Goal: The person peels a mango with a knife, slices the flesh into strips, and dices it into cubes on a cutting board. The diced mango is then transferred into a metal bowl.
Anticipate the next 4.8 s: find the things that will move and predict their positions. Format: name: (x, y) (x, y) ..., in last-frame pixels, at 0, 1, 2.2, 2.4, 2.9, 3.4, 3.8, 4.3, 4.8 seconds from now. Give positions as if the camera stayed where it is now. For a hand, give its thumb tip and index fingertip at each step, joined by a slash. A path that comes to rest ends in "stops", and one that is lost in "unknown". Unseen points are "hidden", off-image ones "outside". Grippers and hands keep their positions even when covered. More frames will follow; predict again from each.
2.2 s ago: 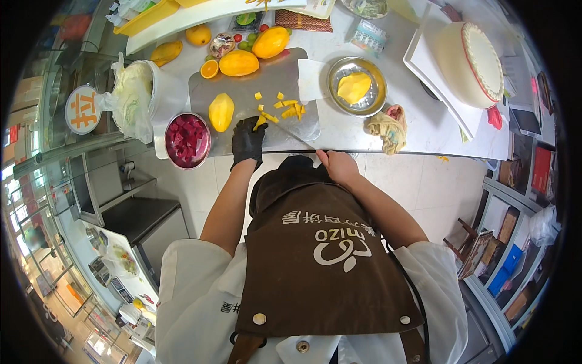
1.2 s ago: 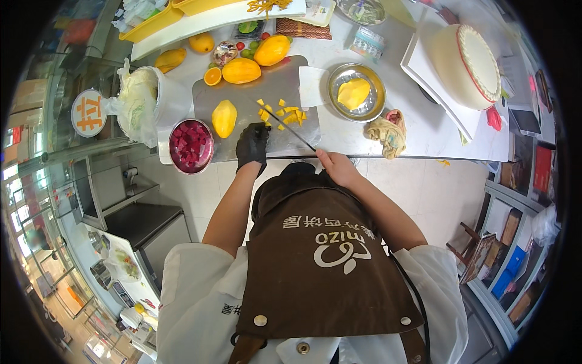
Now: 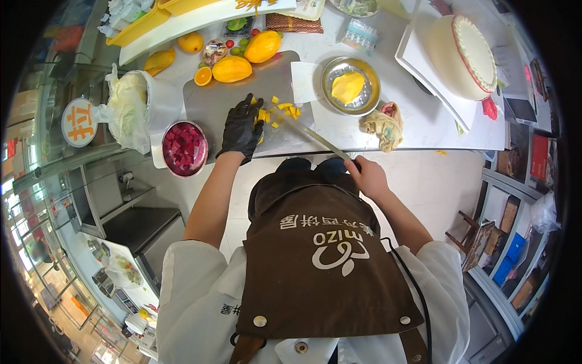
long knife with black handle: (318, 138) (319, 133) (283, 139) (282, 137) (279, 139) (277, 140) (276, 144) (272, 144) (282, 139)
peeled mango half: (256, 126) (235, 123) (260, 130) stops
pile of diced mango: (279, 111) (274, 97) (261, 99) stops
left hand: (264, 124)/(263, 100) (272, 100)/(262, 76) (265, 146)/(248, 120) (265, 145)/(248, 121) (262, 144)/(248, 126) (260, 144)/(248, 130) (258, 144)/(249, 133) (255, 145)/(248, 138) (246, 142)/(250, 135)
right hand: (345, 162)/(356, 169) (340, 154)/(343, 167) (304, 152)/(311, 161) (303, 151)/(311, 162) (299, 152)/(309, 164) (298, 153)/(309, 165) (296, 155)/(306, 166) (292, 155)/(304, 166) (300, 151)/(305, 160)

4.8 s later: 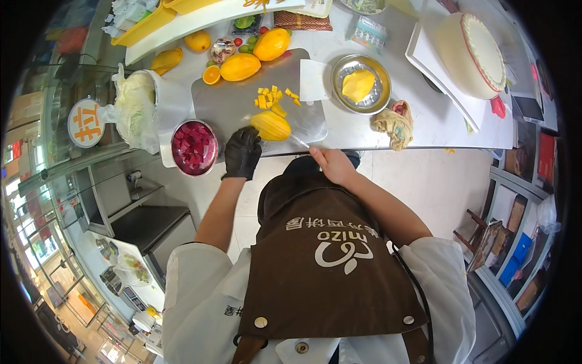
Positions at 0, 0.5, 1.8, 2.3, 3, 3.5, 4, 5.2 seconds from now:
long knife with black handle: (294, 137) (304, 134) (299, 139) (292, 140) (291, 138) (291, 140) (287, 139) (284, 116)
peeled mango half: (270, 126) (276, 120) (275, 119) (276, 118) (272, 117) (273, 117) (277, 114) (277, 114)
left hand: (257, 140)/(262, 132) (276, 134)/(264, 110) (275, 136)/(262, 121) (273, 136)/(262, 127) (269, 135)/(260, 129) (266, 137)/(263, 134) (268, 137)/(267, 135) (259, 110)/(254, 105)
right hand: (312, 150)/(317, 159) (325, 150)/(330, 160) (318, 151)/(325, 161) (316, 153)/(327, 165) (312, 151)/(323, 163) (311, 152)/(322, 162) (306, 150)/(318, 162) (309, 135)/(314, 151)

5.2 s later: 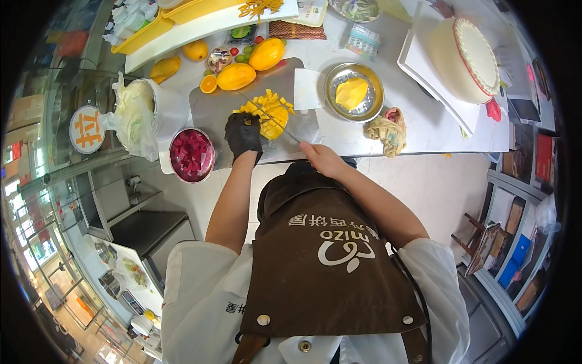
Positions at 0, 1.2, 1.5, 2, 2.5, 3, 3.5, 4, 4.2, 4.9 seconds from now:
long knife with black handle: (278, 125) (386, 119) (386, 106) (292, 152) (285, 131) (291, 147) (289, 147) (282, 145) stops
peeled mango half: (351, 93) (334, 79) (326, 88) (229, 150) (256, 132) (263, 135) stops
left hand: (254, 119)/(249, 114) (331, 85)/(327, 71) (327, 86)/(322, 78) (229, 148)/(230, 139) (253, 137)/(255, 120) (259, 150)/(263, 133) (257, 149)/(263, 134) (257, 149)/(260, 135) (257, 150)/(256, 137) (261, 151)/(261, 137)
right hand: (302, 144)/(308, 159) (405, 154)/(401, 169) (401, 139)/(399, 156) (322, 166)/(335, 170) (305, 146)/(314, 154) (312, 157)/(319, 165) (307, 160)/(315, 172) stops

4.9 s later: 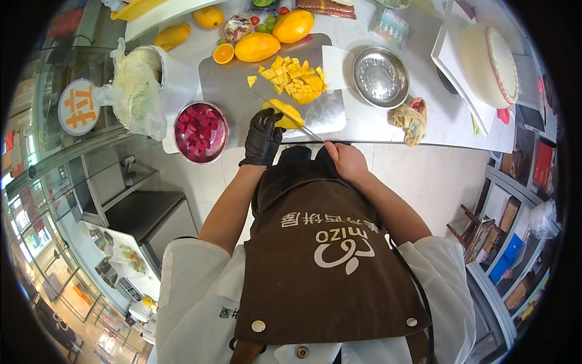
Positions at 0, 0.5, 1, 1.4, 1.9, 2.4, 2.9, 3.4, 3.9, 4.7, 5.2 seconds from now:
peeled mango half: (285, 115) (284, 112) (283, 113) (283, 110) (283, 111) (284, 111) (287, 111) (267, 102) (268, 106) (273, 107) (278, 112)
left hand: (277, 129)/(279, 115) (277, 130)/(278, 116) (276, 130)/(273, 119) (279, 130)/(274, 120) (278, 129)/(273, 123) (274, 128)/(271, 123) (280, 127)/(285, 106) (275, 112)/(261, 91) (275, 121)/(256, 97) (278, 129)/(260, 102) (277, 126)/(260, 101)
right hand: (327, 143)/(333, 156) (319, 140)/(325, 153) (320, 145)/(327, 155) (315, 140)/(322, 151) (311, 141)/(321, 152) (308, 140)/(319, 152) (317, 134)/(321, 147) (330, 139)/(334, 153) (323, 139)/(330, 153) (321, 137)/(329, 148) (315, 138)/(323, 150)

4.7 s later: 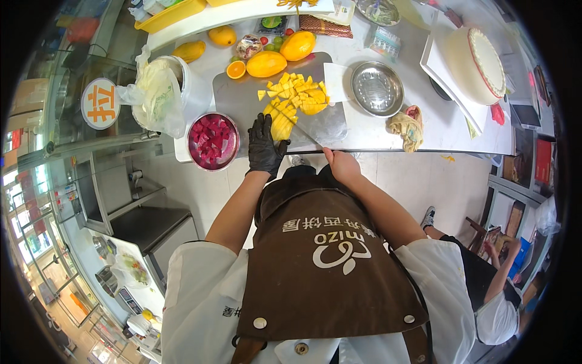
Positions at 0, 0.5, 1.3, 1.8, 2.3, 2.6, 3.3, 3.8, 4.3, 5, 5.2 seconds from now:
long knife with black handle: (305, 132) (299, 136) (295, 135) (292, 138) (291, 137) (288, 136) (291, 141) (298, 138) (328, 120) (369, 128) (371, 124)
pile of diced mango: (299, 93) (299, 93) (299, 93) (299, 93) (299, 93) (299, 93) (299, 93) (288, 101) (292, 99) (301, 98) (305, 101)
left hand: (284, 142)/(268, 116) (284, 140)/(268, 115) (286, 139)/(265, 116) (281, 139)/(266, 121) (282, 137)/(270, 126) (285, 139)/(270, 126) (280, 135)/(267, 128) (269, 121)/(258, 119) (289, 114)/(265, 95) (289, 95)/(281, 82) (311, 86)/(306, 71)
right hand: (324, 149)/(332, 160) (319, 150)/(326, 162) (315, 151)/(323, 165) (312, 148)/(319, 159) (310, 152)/(319, 164) (306, 149)/(318, 161) (310, 151)/(322, 163) (319, 149)/(328, 162) (345, 143)/(346, 159) (380, 153)/(377, 164) (385, 150)/(385, 168)

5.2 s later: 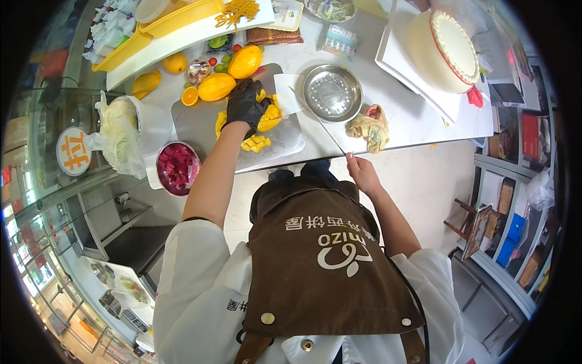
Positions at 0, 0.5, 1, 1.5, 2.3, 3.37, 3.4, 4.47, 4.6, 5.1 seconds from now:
long knife with black handle: (327, 132) (315, 122) (366, 107) (374, 114) (373, 109) stops
pile of diced mango: (257, 117) (265, 117) (259, 113) (259, 113) (256, 119) (257, 109) (259, 108) (340, 77) stops
white plastic scraper: (288, 94) (288, 94) (288, 94) (288, 94) (288, 96) (267, 101) (269, 100) (344, 100) (305, 107) (256, 106)
left hand: (264, 100)/(258, 84) (254, 99)/(252, 86) (284, 118)/(277, 101) (290, 103)/(282, 89) (263, 112)/(271, 102) (267, 122)/(253, 94) (271, 121)/(257, 92) (237, 121)/(225, 110) (237, 117)/(218, 106) (262, 114)/(247, 95)
right hand: (348, 154)/(351, 172) (336, 141)/(343, 150) (382, 141)/(388, 142) (394, 128)/(396, 119) (302, 104)/(304, 105) (273, 120)/(275, 128) (277, 119)/(280, 127) (356, 109)/(358, 116) (320, 110)/(322, 109) (268, 112)/(267, 113)

